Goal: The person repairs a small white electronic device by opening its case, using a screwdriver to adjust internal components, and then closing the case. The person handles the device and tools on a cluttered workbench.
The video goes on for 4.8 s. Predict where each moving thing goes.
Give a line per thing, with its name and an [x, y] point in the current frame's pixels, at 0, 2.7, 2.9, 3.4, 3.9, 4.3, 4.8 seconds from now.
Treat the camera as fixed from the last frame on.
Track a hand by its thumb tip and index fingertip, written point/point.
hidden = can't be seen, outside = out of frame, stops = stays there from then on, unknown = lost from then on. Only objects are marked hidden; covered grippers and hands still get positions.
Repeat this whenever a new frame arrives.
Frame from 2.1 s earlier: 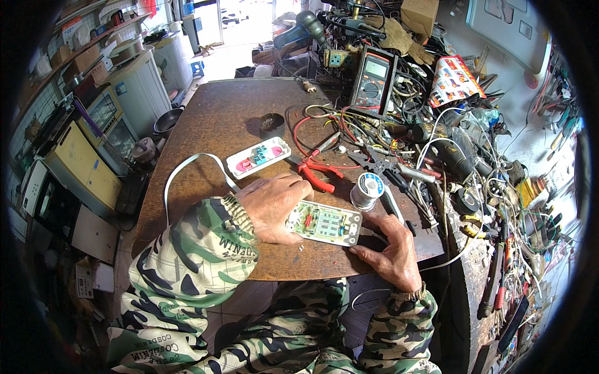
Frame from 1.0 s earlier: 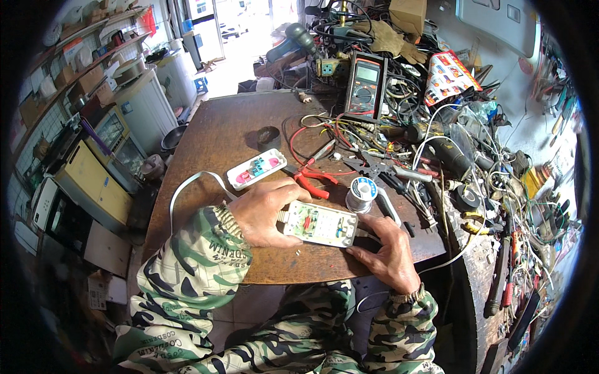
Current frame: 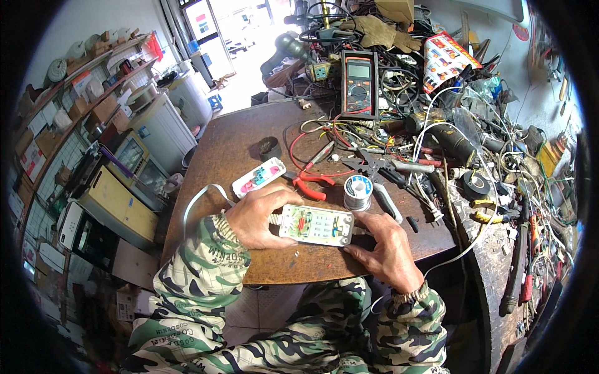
left hand: [292, 244]/[299, 203] [288, 231]/[299, 203] unknown

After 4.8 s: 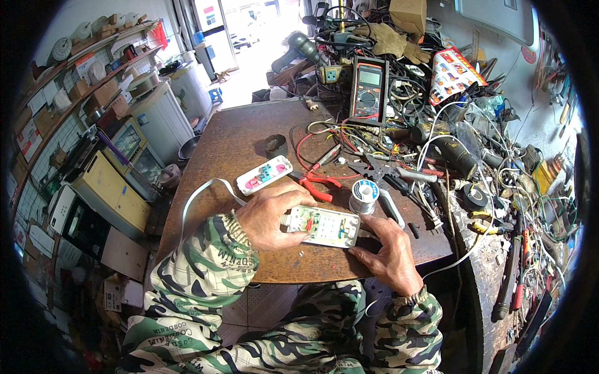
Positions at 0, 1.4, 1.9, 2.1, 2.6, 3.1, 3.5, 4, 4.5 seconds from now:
white controller base with circuit board: [323, 227] [316, 231] [278, 239] [283, 241] [287, 245] [286, 241] [280, 241] [294, 241] [303, 246]
white power cord with plug: [460, 261] [460, 261] [460, 261] [460, 261] [428, 272] [439, 260] [431, 266] [414, 278] [427, 274]
left hand: [303, 238]/[312, 205] [292, 246]/[299, 211] [259, 255]/[266, 218] [259, 258]/[265, 219] [264, 262]/[269, 220] [267, 258]/[272, 217] [264, 256]/[267, 218] [275, 256]/[277, 219] [280, 259]/[281, 221]
right hand: [354, 251]/[363, 217] [364, 251]/[372, 225] [454, 194]/[456, 186] [443, 169]/[437, 159] [451, 145]/[448, 141] [505, 130]/[503, 126] [471, 156]/[472, 156] [419, 209]/[432, 200] [458, 196]/[461, 190]

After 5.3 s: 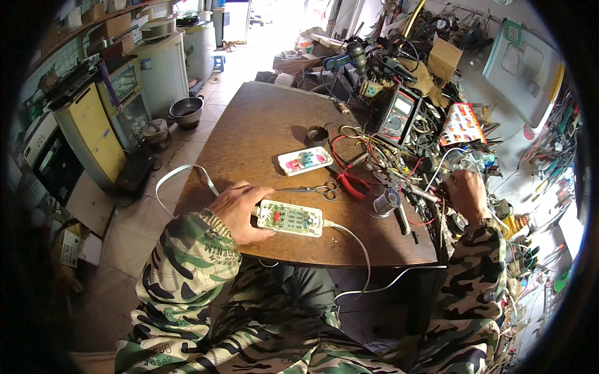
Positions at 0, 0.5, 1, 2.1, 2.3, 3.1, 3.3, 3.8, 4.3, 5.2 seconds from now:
white power cord with plug: [412, 269] [389, 120] [373, 118] [342, 227] [346, 225] [333, 230] [352, 224] [401, 101] [378, 97] [378, 93]
left hand: [270, 232]/[271, 191] [269, 229]/[272, 188] [270, 228]/[272, 186] [280, 175]/[278, 171] [297, 146]/[294, 145] [355, 120]/[364, 110] [296, 133]/[305, 120] [275, 241]/[275, 187] [270, 240]/[277, 197] [273, 239]/[277, 200]
right hand: [450, 177]/[454, 185] [398, 123]/[399, 141] [381, 121]/[383, 138] [337, 246]/[345, 234] [339, 243]/[345, 232] [336, 243]/[342, 232] [344, 241]/[348, 228] [396, 108]/[401, 117] [373, 102]/[378, 110] [371, 101]/[377, 107]

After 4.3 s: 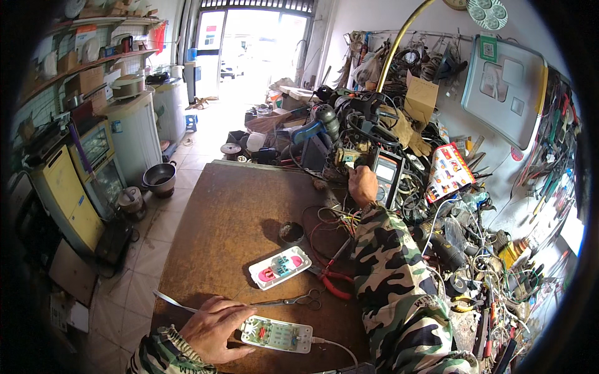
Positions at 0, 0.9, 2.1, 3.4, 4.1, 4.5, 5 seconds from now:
white controller cover with pink label: [280, 267] [280, 267] [280, 267] [273, 266] [280, 306] [275, 300] [272, 295]
white controller base with circuit board: [276, 335] [279, 333] [280, 330] [278, 332] [282, 339] [286, 343] [286, 343]
white power cord with plug: [354, 168] [353, 163] [356, 153] [354, 242] stops
left hand: [254, 349]/[253, 309] [257, 347]/[254, 309] [252, 344]/[257, 305] [257, 333]/[255, 293] [262, 338]/[252, 293] [272, 326]/[251, 277] [271, 314]/[247, 272]
right hand: [349, 170]/[355, 177] [347, 167]/[353, 173] [349, 158]/[357, 159] [288, 267]/[284, 257] [296, 293]/[284, 279] [288, 290]/[279, 282] [285, 293]/[271, 281]

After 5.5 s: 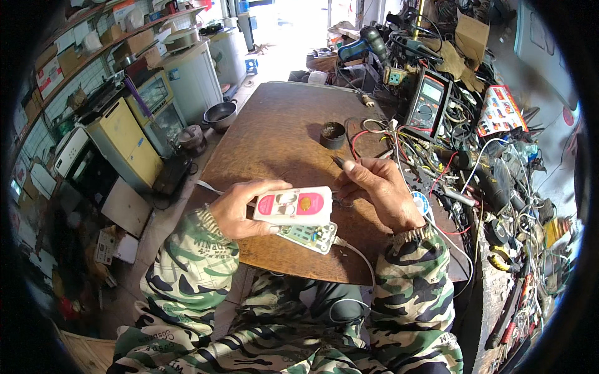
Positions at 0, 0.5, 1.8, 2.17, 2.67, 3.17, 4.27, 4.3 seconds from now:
white controller cover with pink label: [293, 206] [297, 224] [300, 228] [302, 226] [298, 223] stops
white controller base with circuit board: [307, 234] [307, 234] [303, 237] [303, 237] [291, 233] [295, 236] stops
left hand: [279, 236]/[286, 186] [275, 244]/[295, 201] [273, 246]/[299, 206] [271, 242]/[296, 198] [277, 236]/[291, 194] [286, 236]/[298, 189] [288, 236]/[299, 199] [286, 234]/[297, 198]
right hand: [347, 163]/[338, 181] [334, 209]/[335, 207] unknown

